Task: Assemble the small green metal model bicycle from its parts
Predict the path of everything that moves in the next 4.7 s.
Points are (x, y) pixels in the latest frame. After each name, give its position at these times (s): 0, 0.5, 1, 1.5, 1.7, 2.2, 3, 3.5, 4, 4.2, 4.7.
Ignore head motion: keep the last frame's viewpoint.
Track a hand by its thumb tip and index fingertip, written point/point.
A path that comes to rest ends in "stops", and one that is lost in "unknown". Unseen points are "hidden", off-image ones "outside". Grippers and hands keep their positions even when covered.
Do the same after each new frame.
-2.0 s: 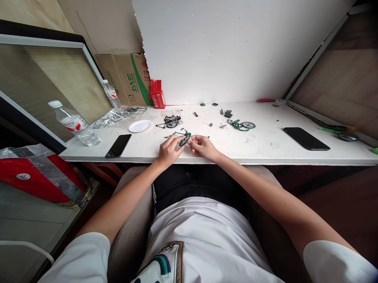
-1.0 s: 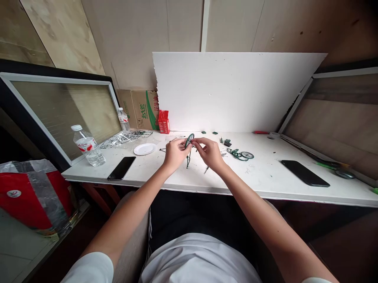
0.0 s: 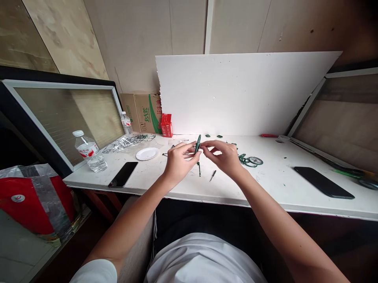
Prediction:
green model bicycle frame with front wheel: (198, 149) (200, 152) (199, 151) (197, 152) (199, 153) (199, 154) stops
left hand: (200, 153)/(199, 142) (203, 155)/(201, 145) (202, 154)/(199, 143) (199, 154)/(199, 143) (200, 156)/(202, 146) (200, 157)/(201, 148) stops
right hand: (204, 148)/(201, 148) (206, 150)/(202, 149) (205, 149)/(201, 147) (201, 149)/(201, 150) (202, 150)/(203, 154) (204, 152)/(203, 153) (205, 153)/(205, 154) stops

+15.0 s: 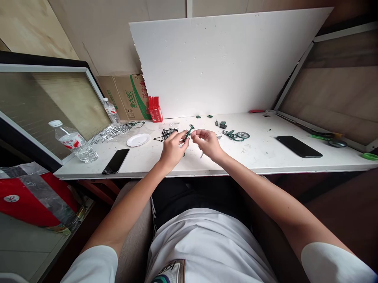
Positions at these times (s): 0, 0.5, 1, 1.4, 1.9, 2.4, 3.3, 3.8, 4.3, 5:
left hand: (188, 139)/(189, 131) (189, 139)/(189, 131) (191, 138)/(190, 130) (192, 138)/(192, 129) (190, 138)/(191, 129) (190, 137)/(190, 128) (190, 137)/(191, 128) (188, 137)/(190, 128) (186, 138)/(189, 128) (181, 128)/(178, 128)
right hand: (190, 133)/(191, 137) (189, 134)/(192, 137) (193, 135)/(192, 135) (195, 135)/(195, 137) (194, 134)/(192, 136) (191, 133)/(193, 135) (191, 131)/(195, 137) (192, 132)/(193, 137) (192, 134)/(193, 137) (189, 136)/(199, 118)

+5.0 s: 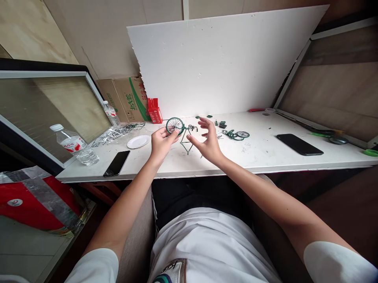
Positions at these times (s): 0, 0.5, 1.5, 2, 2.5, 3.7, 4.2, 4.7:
green model bicycle frame with front wheel: (182, 132) (184, 136) (190, 147) (185, 142) (187, 144) (189, 146) stops
left hand: (180, 129)/(177, 129) (184, 135)/(181, 134) (192, 146)/(189, 145) (187, 141)/(184, 142) (189, 144)/(187, 146) (190, 146)/(187, 148) stops
right hand: (188, 137)/(198, 119) (191, 135)/(192, 139) (190, 142)/(190, 145) (229, 119)/(225, 122) (236, 126)/(235, 127) (228, 136)/(228, 133) (236, 165)/(234, 153) (237, 183)/(237, 161)

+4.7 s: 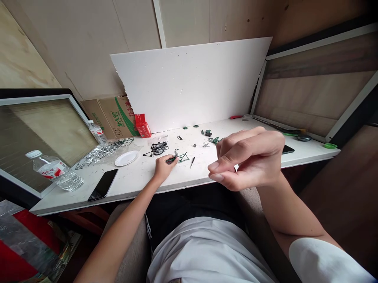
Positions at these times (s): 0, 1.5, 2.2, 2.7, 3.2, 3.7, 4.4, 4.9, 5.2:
small round chainwheel part: (194, 145) (194, 145) (194, 145) (194, 145) (194, 145) (194, 145) (194, 146) (191, 151) (189, 153)
right hand: (209, 190)/(207, 170) (228, 169)/(269, 157) (213, 126)/(208, 124) (218, 146)/(212, 136) (215, 145)/(210, 141) (211, 137)/(208, 136) (194, 145)/(193, 142) (191, 150)/(191, 150) (191, 154)/(188, 152)

